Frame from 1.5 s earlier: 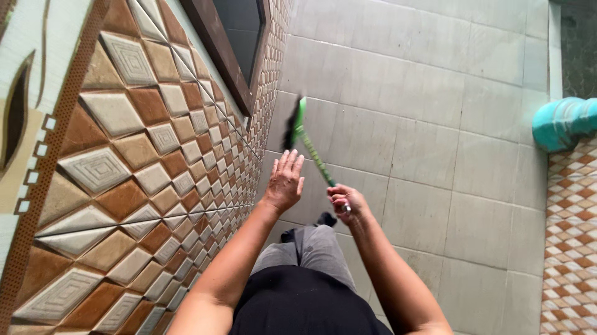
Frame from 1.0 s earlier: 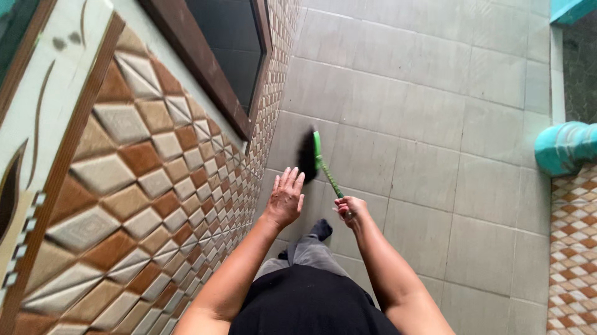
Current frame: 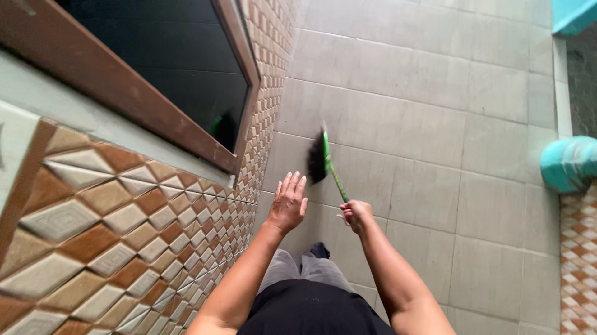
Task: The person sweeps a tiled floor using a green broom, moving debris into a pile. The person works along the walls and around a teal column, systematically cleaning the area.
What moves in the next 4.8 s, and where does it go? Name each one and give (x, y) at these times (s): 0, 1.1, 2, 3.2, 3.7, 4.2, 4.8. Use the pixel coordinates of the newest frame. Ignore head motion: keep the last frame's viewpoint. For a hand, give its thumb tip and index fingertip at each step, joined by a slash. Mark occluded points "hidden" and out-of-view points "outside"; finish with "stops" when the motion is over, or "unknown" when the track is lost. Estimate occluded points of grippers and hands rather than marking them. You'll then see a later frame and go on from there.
green broom: (329, 165) (350, 159) (372, 162) outside (405, 272) (449, 304) (410, 244)
left hand: (305, 201)/(302, 177) (325, 188)/(327, 165) (358, 197)/(367, 177) (395, 256)/(422, 258) (392, 244)/(417, 245) (394, 247)/(419, 247) (378, 251)/(402, 251)
right hand: (343, 204)/(340, 204) (347, 207)/(348, 206) (381, 233)/(384, 227) (365, 332)/(366, 333) (364, 277)/(363, 280) (374, 302)/(380, 304) (364, 276)/(361, 277)

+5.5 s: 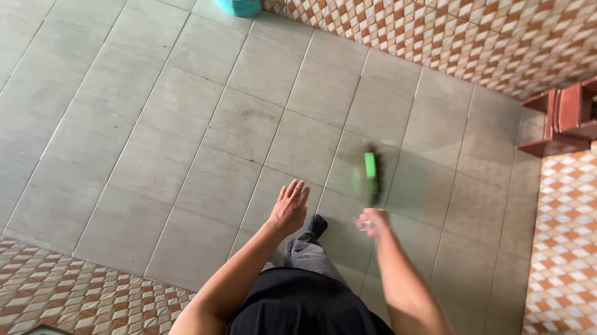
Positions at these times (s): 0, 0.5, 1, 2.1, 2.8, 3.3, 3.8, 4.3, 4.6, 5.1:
green broom: (371, 181) (331, 122) (386, 145) (363, 110) (348, 37) (308, 56) (339, 15) (322, 15) outside outside
left hand: (305, 210)/(307, 188) (340, 188)/(341, 168) (337, 171)/(337, 150) (326, 134)/(324, 113) (326, 77)/(326, 57) (302, 80)/(297, 61) (328, 60)/(328, 42) (321, 25)/(314, 9) (321, 11)/outside outside
right hand: (362, 209)/(368, 211) (370, 184)/(369, 176) (381, 173)/(387, 174) (361, 142)/(361, 140) (365, 86)/(363, 83) (319, 94)/(320, 96) (362, 61)/(362, 59) (332, 44)/(334, 44) (335, 5)/(329, 7) (351, 0)/outside

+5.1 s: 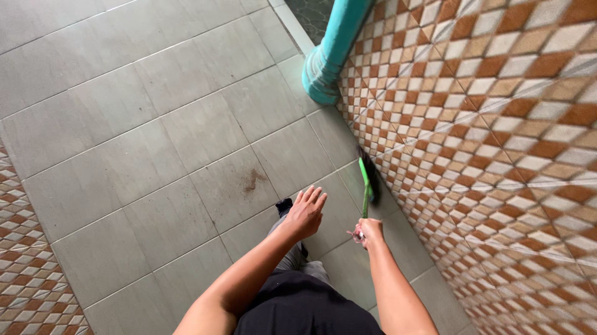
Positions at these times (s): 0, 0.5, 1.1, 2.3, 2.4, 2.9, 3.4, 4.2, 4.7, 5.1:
green broom: (367, 193) (273, 115) (330, 109) (246, 48) (225, 41) (263, 20) (204, 32) (233, 144) (288, 197) (285, 159)
left hand: (319, 217)/(324, 195) (289, 157)/(289, 137) (290, 125)/(290, 104) (276, 76)/(262, 62) (273, 70)/(258, 56) (265, 51)/(247, 42) (254, 71)/(233, 67) (306, 126)/(287, 132) (319, 150)/(302, 160) (317, 148)/(299, 157)
right hand: (356, 218)/(358, 219) (312, 152)/(309, 152) (328, 140)/(331, 140) (286, 62)/(289, 64) (280, 48)/(282, 51) (268, 42)/(266, 47) (237, 31)/(241, 33) (285, 101)/(284, 107) (314, 142)/(318, 131) (304, 118)/(308, 115)

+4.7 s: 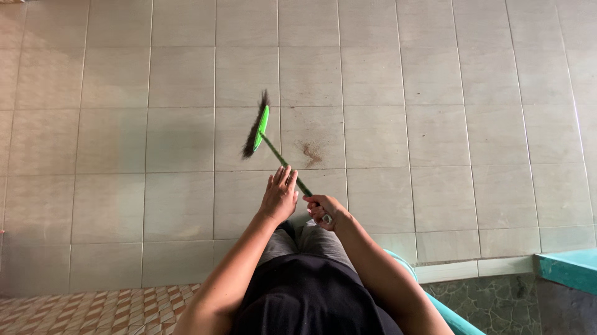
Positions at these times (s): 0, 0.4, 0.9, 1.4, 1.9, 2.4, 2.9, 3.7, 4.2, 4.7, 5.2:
green broom: (268, 142) (307, 169) (346, 143) (305, 173) (378, 134) (265, 125) (343, 93) (276, 52) (385, 24) outside outside
left hand: (296, 192)/(294, 170) (298, 191)/(298, 168) (301, 193)/(301, 169) (302, 186)/(302, 164) (288, 186)/(287, 164) (284, 163)/(282, 141) (297, 117)/(296, 95) (308, 68)/(304, 47) (315, 45)/(314, 24) outside outside
right hand: (307, 195)/(315, 203) (337, 206)/(338, 210) (344, 192)/(345, 196) (333, 203)/(333, 207) (356, 185)/(357, 190) (306, 163)/(303, 166) (354, 129)/(354, 129) (317, 88)/(317, 91) (368, 72)/(366, 73) (323, 31)/(323, 33) (352, 29)/(351, 29)

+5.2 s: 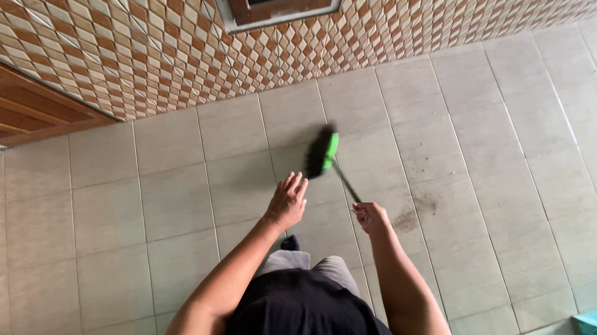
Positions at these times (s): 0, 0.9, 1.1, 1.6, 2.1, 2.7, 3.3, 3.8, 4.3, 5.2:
green broom: (334, 165) (303, 120) (353, 115) (379, 69) (318, 70) (403, 29) (345, 51) (424, 28) (361, 62) (402, 18)
left hand: (304, 201)/(305, 179) (327, 137)/(327, 115) (338, 120)/(338, 99) (353, 101)/(355, 79) (343, 74)/(346, 53) (353, 39)/(359, 18) (350, 31)/(357, 12) (351, 36)/(359, 18) (369, 40)/(380, 23) (393, 22)/(404, 5)
right hand: (355, 204)/(355, 205) (341, 160)/(338, 161) (380, 146)/(377, 145) (384, 115)/(386, 116) (356, 108)/(356, 110) (383, 71)/(384, 72) (376, 80)/(370, 80) (389, 75)/(394, 74) (375, 90)/(372, 88) (407, 54)/(405, 54)

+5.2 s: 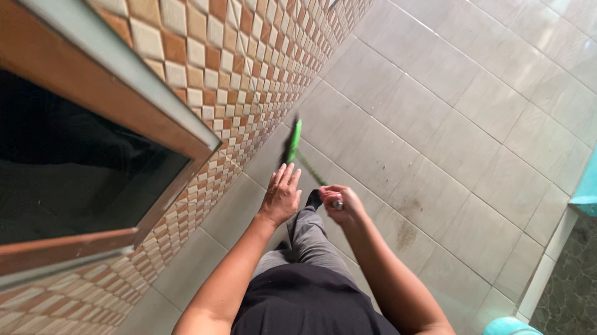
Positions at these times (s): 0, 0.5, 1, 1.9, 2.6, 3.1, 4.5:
green broom: (298, 154) (334, 120) (373, 73) (371, 59) (348, 63) (398, 11) outside
left hand: (299, 193)/(297, 169) (312, 141)/(311, 118) (330, 104)/(330, 82) (327, 74)/(330, 52) (340, 45)/(348, 25) (369, 14)/outside (390, 6)/outside
right hand: (328, 187)/(326, 188) (358, 147)/(356, 149) (372, 118)/(372, 116) (361, 99)/(364, 96) (364, 94)/(361, 93) (390, 54)/(391, 54) (412, 30)/(408, 31)

